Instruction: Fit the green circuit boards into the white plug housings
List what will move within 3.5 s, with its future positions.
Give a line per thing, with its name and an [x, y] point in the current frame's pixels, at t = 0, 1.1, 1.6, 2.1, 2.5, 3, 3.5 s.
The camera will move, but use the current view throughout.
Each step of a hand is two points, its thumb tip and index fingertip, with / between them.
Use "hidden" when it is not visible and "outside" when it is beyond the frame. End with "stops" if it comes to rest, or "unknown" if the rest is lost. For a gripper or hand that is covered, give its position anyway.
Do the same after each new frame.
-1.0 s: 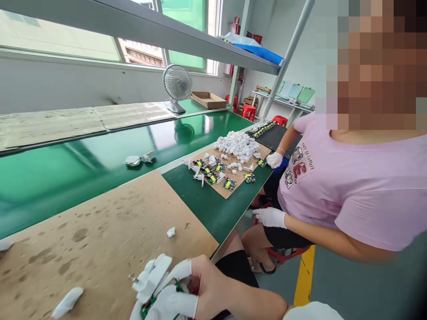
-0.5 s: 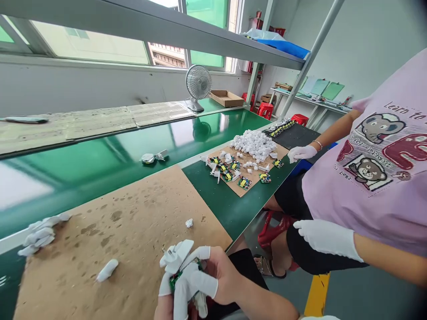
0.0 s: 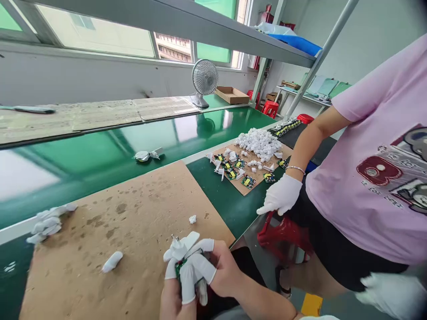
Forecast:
green circuit board with white plug: [185, 266] [169, 277] [161, 291] [164, 293] [170, 284] outside outside
left hand: [188, 266]/[179, 251] [164, 283]/[164, 257] [143, 299]/[167, 261] [152, 297]/[169, 260] [173, 290]/[171, 256] outside/[141, 303] outside
right hand: [180, 273]/[181, 278] [158, 302]/[159, 275] [157, 301]/[153, 296] [162, 308]/[150, 294] [169, 299]/[162, 270] outside [177, 252]/[156, 254]

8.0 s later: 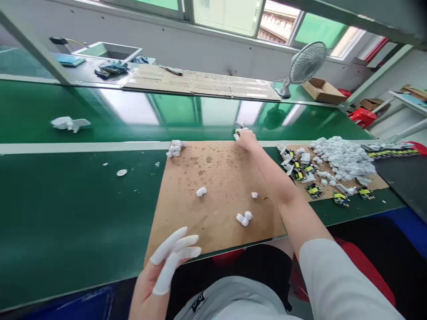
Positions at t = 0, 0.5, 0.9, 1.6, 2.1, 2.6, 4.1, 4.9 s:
green circuit board with white plug: [238, 133] [173, 150] stops
green circuit board with white plug: hidden hidden [293, 172] [239, 243] [210, 239] [203, 245] [190, 231] [226, 220]
green circuit board with white plug: hidden hidden hidden [253, 220] [233, 233] [226, 228] [235, 188] [240, 179]
left hand: [177, 249]/[183, 233] [227, 240]/[230, 230] [226, 248]/[228, 239] [231, 245]/[229, 233] [225, 241]/[218, 236] [210, 242]/[205, 238] [190, 228]/[192, 221] [222, 227]/[222, 216]
right hand: [234, 135]/[235, 133] [288, 169]/[290, 167] [297, 162]/[302, 164] [264, 200]/[244, 195] [235, 235]/[232, 215] [230, 230]/[222, 218] [234, 191]/[233, 182] [238, 232]/[232, 233]

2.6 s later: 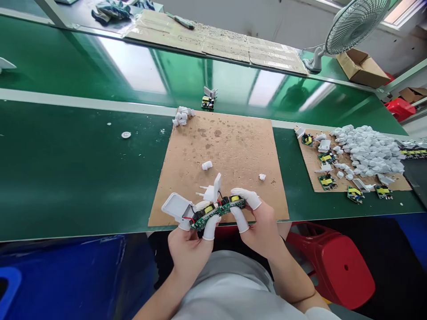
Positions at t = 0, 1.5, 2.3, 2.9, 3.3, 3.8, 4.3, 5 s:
green circuit board with white plug: [206, 216] [194, 201] [233, 196] [228, 200] [235, 202] [244, 211] [254, 220] [228, 218]
green circuit board with white plug: [232, 204] [245, 166] [250, 157] stops
left hand: [214, 214]/[209, 210] [195, 197]/[197, 191] [229, 202]/[229, 192] [220, 202]/[216, 191] [237, 209]/[227, 189] [235, 242]/[221, 218] [242, 242]/[245, 203] [220, 211]/[223, 202]
right hand: [235, 207]/[230, 193] [244, 169]/[244, 160] [244, 209]/[238, 210] [260, 198]/[254, 189] [236, 222]/[239, 197] unknown

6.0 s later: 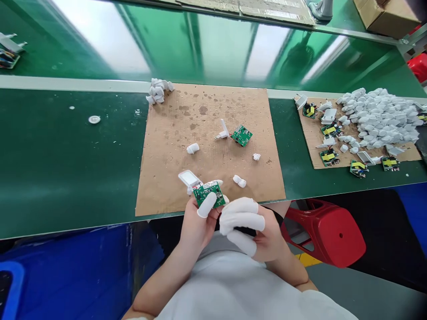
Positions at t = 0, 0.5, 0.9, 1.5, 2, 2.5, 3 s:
green circuit board with white plug: [209, 196] [222, 206] [223, 206] [224, 212] [227, 211] [228, 210] [231, 214]
white putty lump: [225, 228] [222, 209] [223, 210] [223, 215] [226, 216] [228, 214] [234, 216]
left hand: [215, 192]/[216, 190] [213, 193]/[222, 193] [209, 193]/[225, 191] [226, 207]/[228, 193] [217, 212]/[221, 185] [223, 209]/[225, 184] [227, 207]/[229, 189]
right hand: [229, 226]/[223, 227] [227, 211]/[223, 211] [220, 209]/[221, 187] [226, 215]/[224, 202] [225, 212]/[231, 208] [230, 206]/[231, 206] [230, 222]/[229, 204]

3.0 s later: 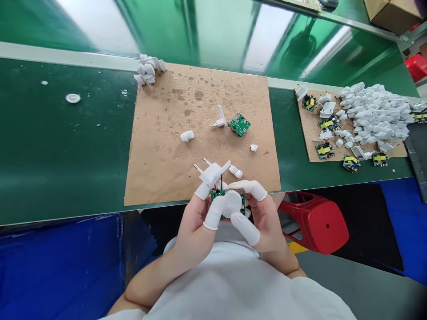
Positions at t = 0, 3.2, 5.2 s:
green circuit board with white plug: [228, 203] [206, 191] [221, 212]
white putty lump: [231, 204] [206, 191] [223, 212]
left hand: [224, 195]/[226, 177] [198, 184]/[208, 184] unknown
right hand: [226, 211]/[226, 193] [237, 207]/[240, 161] [217, 216]/[212, 193]

